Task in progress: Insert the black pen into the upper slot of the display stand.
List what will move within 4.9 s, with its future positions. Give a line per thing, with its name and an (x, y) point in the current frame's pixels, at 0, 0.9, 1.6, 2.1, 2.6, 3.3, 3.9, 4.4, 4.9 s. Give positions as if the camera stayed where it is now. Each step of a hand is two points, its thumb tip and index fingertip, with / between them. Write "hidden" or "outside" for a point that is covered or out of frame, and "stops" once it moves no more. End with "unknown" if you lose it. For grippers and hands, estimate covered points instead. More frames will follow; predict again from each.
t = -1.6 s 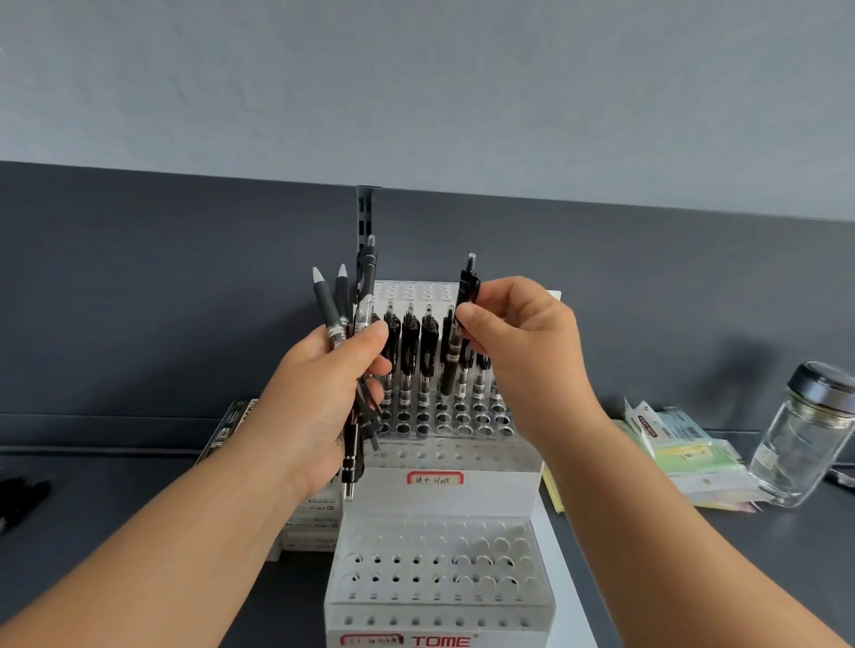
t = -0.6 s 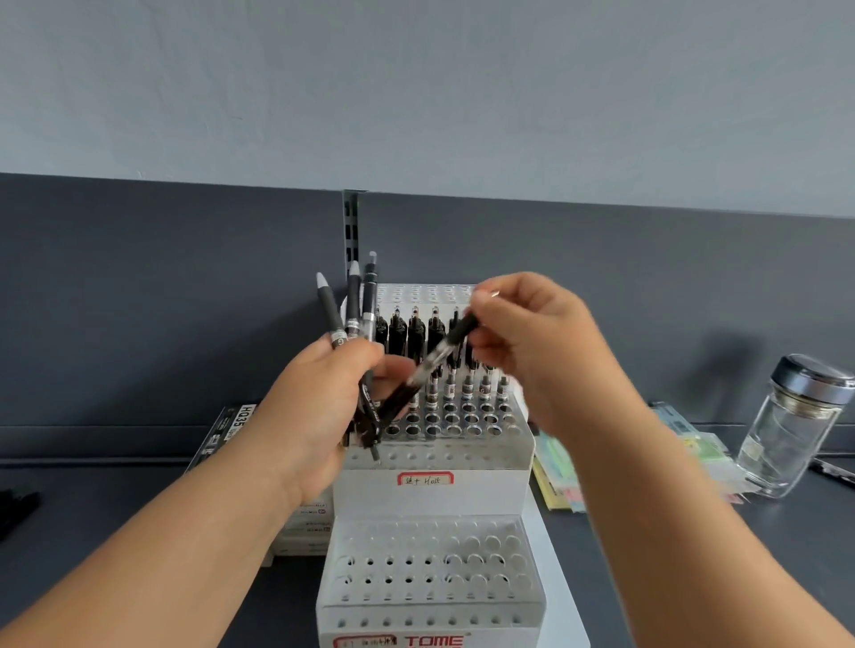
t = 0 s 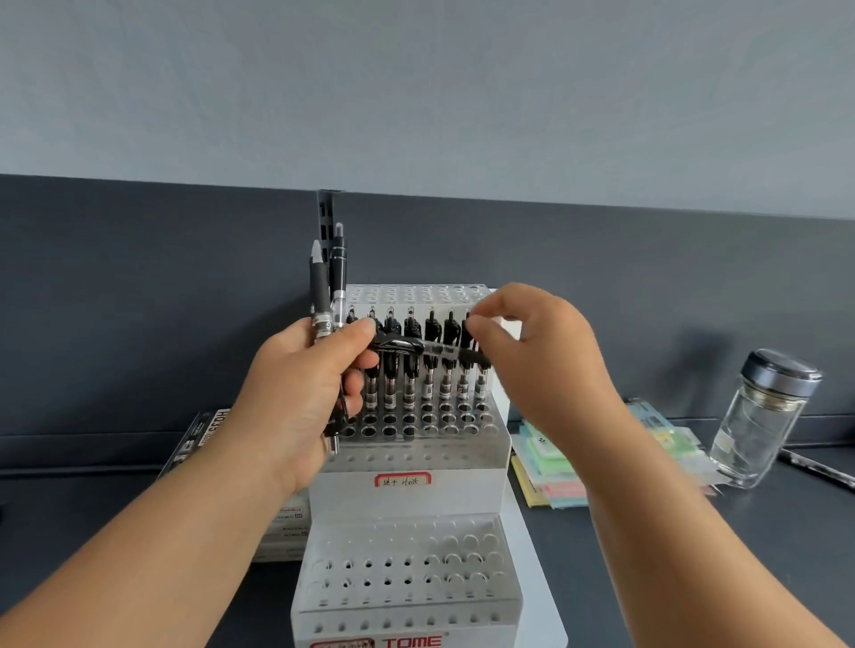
black click pen: (338, 299) (339, 312) (382, 331) (433, 340) (477, 324) (449, 359) stops
black click pen: hidden hidden hidden hidden hidden (375, 385) (401, 362) (508, 302) (477, 353)
black click pen: hidden hidden hidden hidden hidden (362, 366) (361, 352) (382, 357) (397, 355)
bunch of black pens: (329, 341) (331, 352) (353, 367) (366, 372) (358, 378) (369, 380) hidden hidden hidden
left hand: (372, 323)/(368, 329) (367, 325)/(370, 339) (394, 342)/(395, 354) (412, 356)/(412, 361) (405, 347)/(399, 369) (388, 344)/(410, 371) (388, 319)/(407, 334) (389, 334)/(411, 359) (395, 361)/(414, 364)
right hand: (472, 313)/(466, 319) (450, 308)/(432, 303) (440, 324)/(447, 331) (454, 292)/(454, 296) (500, 283)/(482, 288) (453, 342)/(455, 333) (429, 395)/(383, 353) (511, 272)/(541, 261) (478, 318)/(482, 324)

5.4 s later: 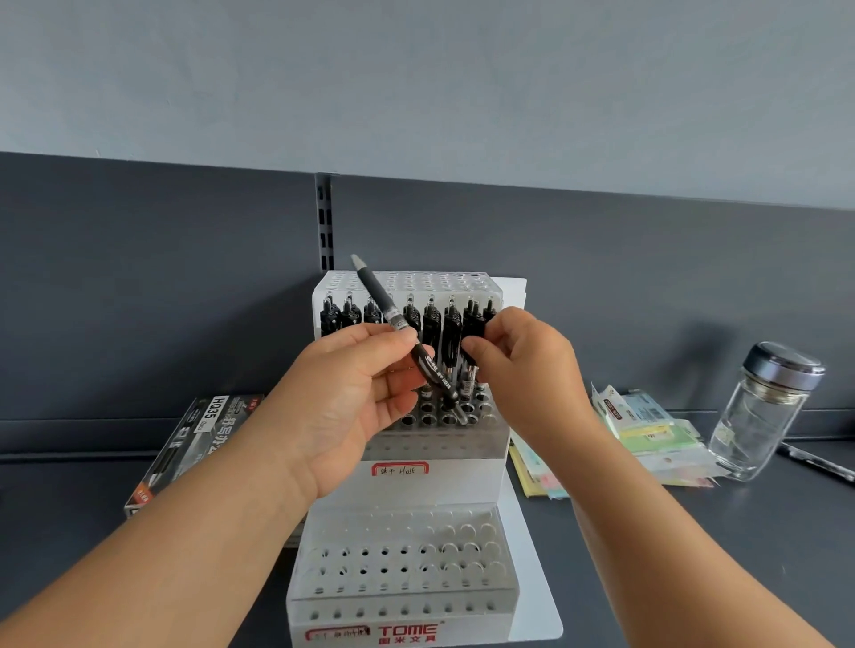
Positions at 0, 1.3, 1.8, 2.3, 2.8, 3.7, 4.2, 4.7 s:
black click pen: (407, 334) (523, 325) (505, 336) (491, 353) (495, 343) hidden hidden hidden
left hand: (419, 336)/(421, 329) (462, 416)/(457, 374) (418, 468)/(421, 424) (423, 464)/(423, 424) (412, 432)/(407, 379) outside outside outside
right hand: (469, 332)/(483, 349) (574, 279)/(583, 266) (515, 296)/(515, 276) (497, 329)/(494, 315) (466, 309)/(472, 283) outside outside outside

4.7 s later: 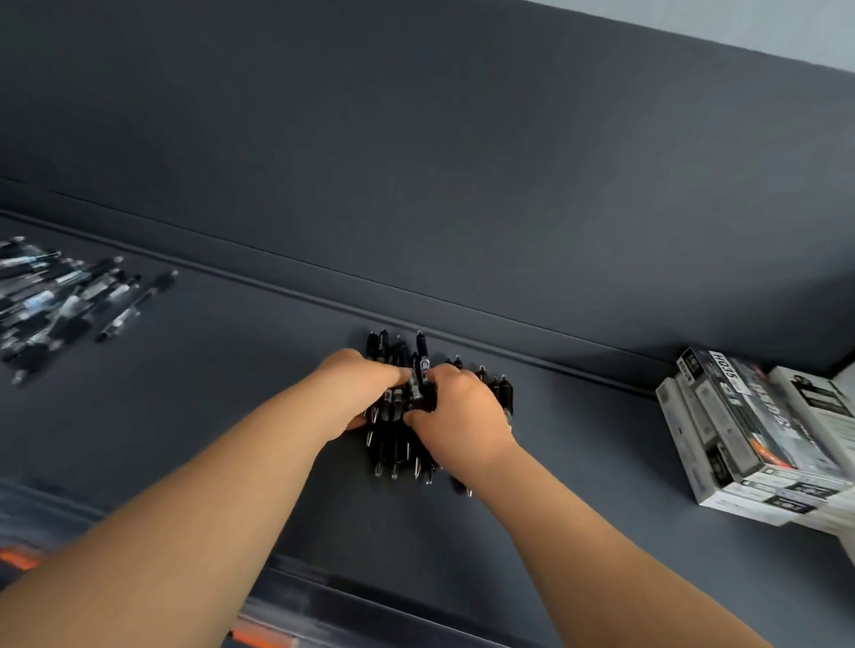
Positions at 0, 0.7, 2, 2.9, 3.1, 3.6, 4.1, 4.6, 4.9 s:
handful of black pens: (401, 394) (387, 374) (669, 382) (792, 395) (776, 393) (764, 381) (774, 377) (800, 374) (762, 380)
left hand: (409, 371)/(382, 376) (422, 363)/(416, 360) outside outside outside outside outside outside outside
right hand: (408, 407)/(427, 379) (395, 382)/(404, 378) outside outside outside outside outside outside outside

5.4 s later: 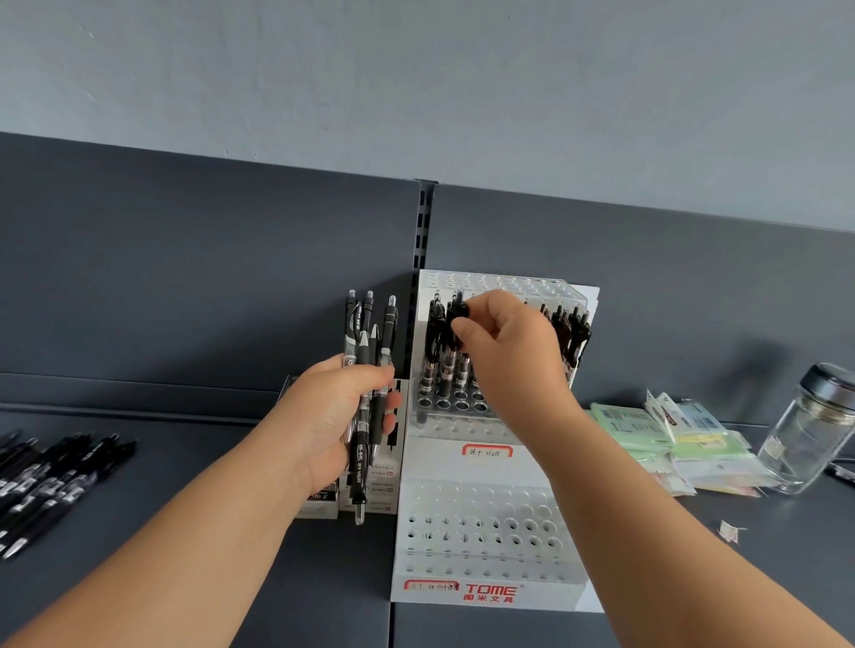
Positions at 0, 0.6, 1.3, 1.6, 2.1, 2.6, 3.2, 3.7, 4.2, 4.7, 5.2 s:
handful of black pens: (365, 394) (364, 388) (387, 385) (368, 380) (370, 385) (376, 381) (406, 386) (418, 377) (402, 376) (402, 376) (410, 378)
black click pen: hidden (398, 372) (435, 372) (503, 311) (476, 330) (469, 348) hidden hidden hidden hidden hidden
black click pen: hidden hidden hidden hidden hidden (395, 375) (470, 346) (463, 368) (516, 318) (501, 331) (488, 353)
left hand: (398, 370)/(400, 362) (408, 361)/(403, 352) (445, 363)/(431, 353) (408, 343)/(408, 342) (400, 355)/(400, 355) (414, 357)/(407, 352) (455, 376)/(442, 371) (465, 351)/(461, 348) (418, 348)/(429, 356) (419, 348)/(429, 354) (432, 349)/(444, 353)
right hand: (460, 315)/(458, 316) (451, 327)/(458, 338) (453, 320)/(460, 329) (527, 266)/(526, 267) (480, 289)/(480, 289) (471, 337)/(479, 347) (489, 305)/(495, 314) (483, 359)/(467, 355) (516, 306)/(492, 311) (501, 318)/(504, 323) (490, 351)/(495, 373)

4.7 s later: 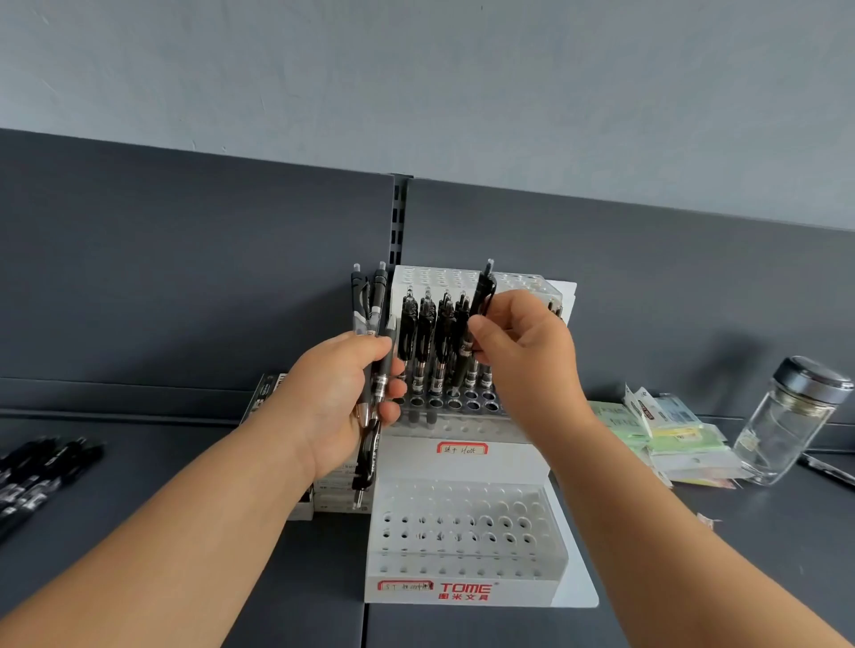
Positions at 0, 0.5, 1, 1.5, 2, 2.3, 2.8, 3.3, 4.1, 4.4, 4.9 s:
handful of black pens: (371, 374) (379, 376) (405, 359) (396, 345) (385, 349) (387, 348) (413, 335) hidden hidden hidden hidden
black click pen: (473, 327) (462, 350) hidden hidden hidden hidden hidden hidden hidden hidden hidden
black click pen: hidden hidden (442, 383) (474, 364) (510, 323) (488, 332) (478, 354) hidden hidden hidden hidden
black click pen: hidden hidden hidden hidden hidden hidden (418, 338) (470, 345) (523, 328) (499, 355) hidden
black click pen: hidden hidden hidden hidden hidden hidden (406, 324) (431, 326) (428, 327) (424, 329) (464, 328)
left hand: (389, 345)/(399, 351) (402, 346)/(414, 350) (447, 358)/(450, 360) (436, 352)/(430, 358) (407, 315)/(407, 364) (393, 350)/(407, 366) (418, 342)/(435, 348) (457, 358)/(465, 355) (439, 358)/(453, 363) (420, 347)/(441, 372) (461, 364)/(484, 362)
right hand: (474, 314)/(475, 318) (464, 348)/(468, 369) (476, 318)/(474, 318) (481, 364)/(469, 337) (502, 306)/(500, 295) (484, 313)/(486, 309) (476, 349)/(482, 360) (483, 319)/(482, 308) (541, 288)/(532, 297) (507, 331)/(508, 347) (513, 309)/(499, 306)

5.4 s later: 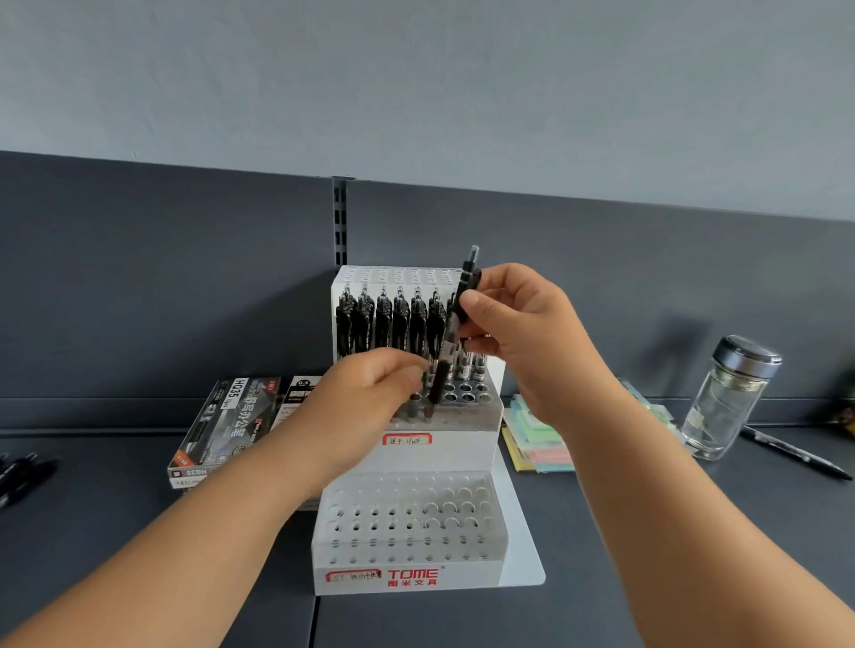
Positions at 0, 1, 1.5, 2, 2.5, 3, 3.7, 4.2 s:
left hand: (412, 366)/(432, 363) (406, 414)/(408, 376) (384, 402)/(380, 354) (245, 430)/(237, 368) outside outside outside outside
right hand: (462, 297)/(464, 297) (457, 330)/(459, 334) (451, 346)/(453, 316) (323, 400)/(312, 349) outside outside outside/(12, 487) outside

